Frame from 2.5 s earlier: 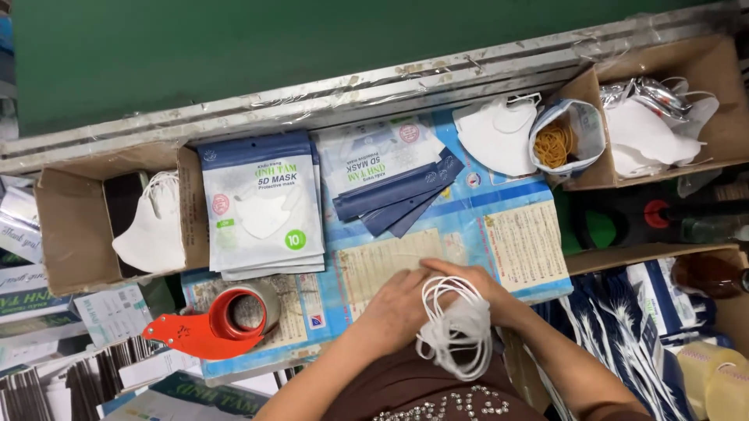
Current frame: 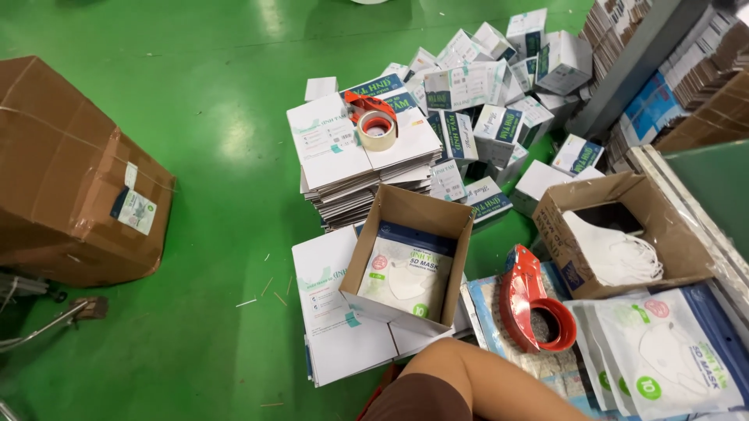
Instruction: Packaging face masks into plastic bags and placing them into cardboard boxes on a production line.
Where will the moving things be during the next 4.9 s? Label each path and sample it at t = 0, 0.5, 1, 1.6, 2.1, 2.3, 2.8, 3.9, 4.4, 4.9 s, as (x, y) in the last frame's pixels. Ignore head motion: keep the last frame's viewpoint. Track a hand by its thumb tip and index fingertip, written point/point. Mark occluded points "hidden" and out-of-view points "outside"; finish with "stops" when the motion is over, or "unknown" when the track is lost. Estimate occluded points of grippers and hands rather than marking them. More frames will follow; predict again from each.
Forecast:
stack of filled mask bags: (661, 351) (661, 351) (661, 351) (643, 337) (630, 326) (641, 348) outside (362, 245) hidden hidden
blue and white mask bag: hidden hidden hidden (696, 386) (624, 327) (630, 352) outside (362, 245) hidden hidden

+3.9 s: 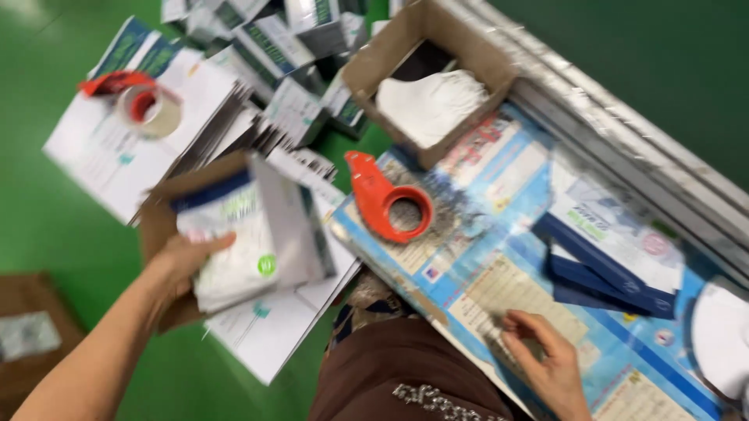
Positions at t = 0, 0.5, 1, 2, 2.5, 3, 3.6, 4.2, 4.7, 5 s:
stack of filled mask bags: (232, 240) hidden hidden hidden hidden hidden hidden hidden hidden (331, 288)
bundle of white face masks: outside outside outside (604, 342) (621, 375) outside (738, 376) (735, 378) (716, 365) (632, 371)
blue and white mask bag: (609, 243) (609, 243) (609, 243) (609, 243) (609, 243) (609, 243) (611, 230) (619, 233) (681, 249) (662, 282)
right hand: (511, 338)/(515, 314) outside outside (543, 361)/(573, 343) (548, 381)/(579, 358) (639, 359)/(630, 334) (636, 349)/(637, 330) (639, 345)/(650, 327) (625, 325)/(636, 311) (592, 333)/(599, 324)

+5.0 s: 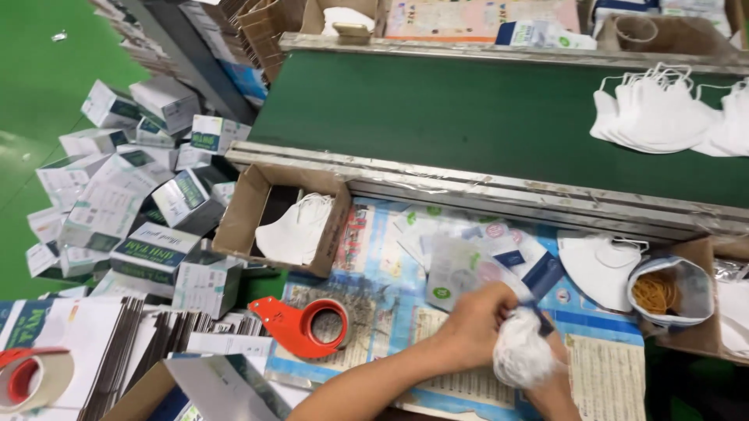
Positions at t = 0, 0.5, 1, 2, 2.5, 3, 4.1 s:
blue and white mask bag: (474, 275) (497, 344) (493, 376) (410, 290) (379, 269) (370, 260) (370, 260)
bundle of white face masks: (650, 115) (650, 115) (650, 115) (650, 115) (549, 99) (499, 137) (527, 379)
left hand: (522, 331)/(511, 309) (536, 390)/(532, 344) (528, 376)/(514, 371) (402, 267)/(391, 244) (384, 248)/(385, 219) (456, 254)/(444, 214) (488, 390)/(495, 380)
right hand: (503, 335)/(505, 323) (529, 363)/(534, 336) (555, 367)/(559, 321) (496, 318)/(491, 307) (481, 139)/(522, 88) (527, 188)/(524, 169) (497, 383)/(495, 354)

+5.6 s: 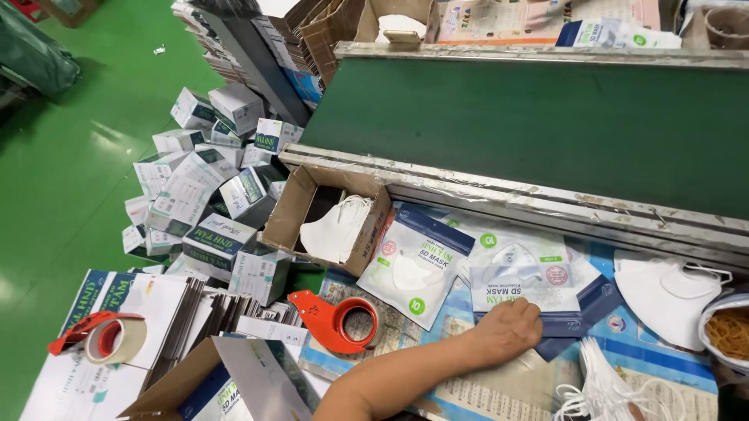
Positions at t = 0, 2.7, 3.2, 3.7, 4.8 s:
blue and white mask bag: (524, 281) hidden hidden (491, 367) (403, 257)
bundle of white face masks: (741, 120) (741, 120) (741, 120) (741, 120) (573, 209)

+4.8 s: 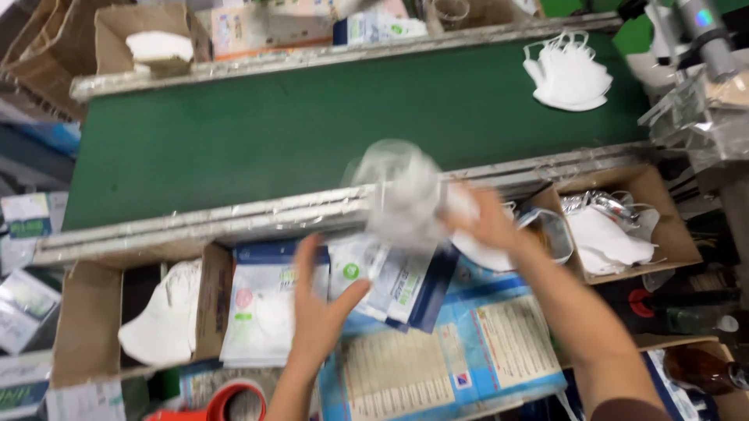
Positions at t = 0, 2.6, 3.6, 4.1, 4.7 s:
blue and white mask bag: (410, 284) (395, 247) (409, 306) (407, 352) (461, 398)
left hand: (365, 284)/(339, 253) (438, 279)/(430, 268) (459, 347)/(442, 334) (473, 343)/(465, 324) (473, 401)/(463, 391)

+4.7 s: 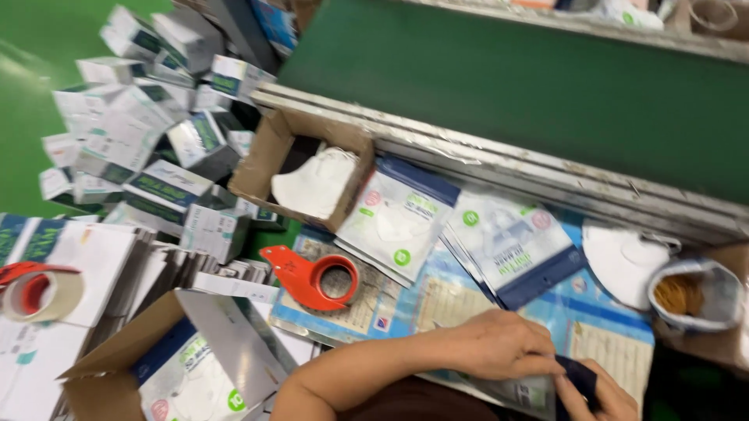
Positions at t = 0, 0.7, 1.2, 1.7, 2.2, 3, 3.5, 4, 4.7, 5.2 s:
blue and white mask bag: (527, 380) (508, 345) (411, 212) (398, 218) stops
bundle of white face masks: hidden hidden outside outside (740, 93) (536, 288) (532, 332) (574, 361) (579, 359) (641, 323)
left hand: (556, 376)/(542, 368) (525, 301)/(520, 291) (412, 204)/(388, 166) (474, 287)/(469, 254) (492, 299)/(475, 251) (517, 310)/(495, 259) (500, 350)/(508, 306) (481, 307)/(515, 337) (513, 379)/(526, 359) (536, 290)/(545, 277)
right hand: (563, 377)/(567, 358) (557, 389)/(555, 376) (505, 363)/(502, 365) (511, 310)/(524, 278) (640, 118)/(725, 70) (574, 303)/(583, 276) unknown

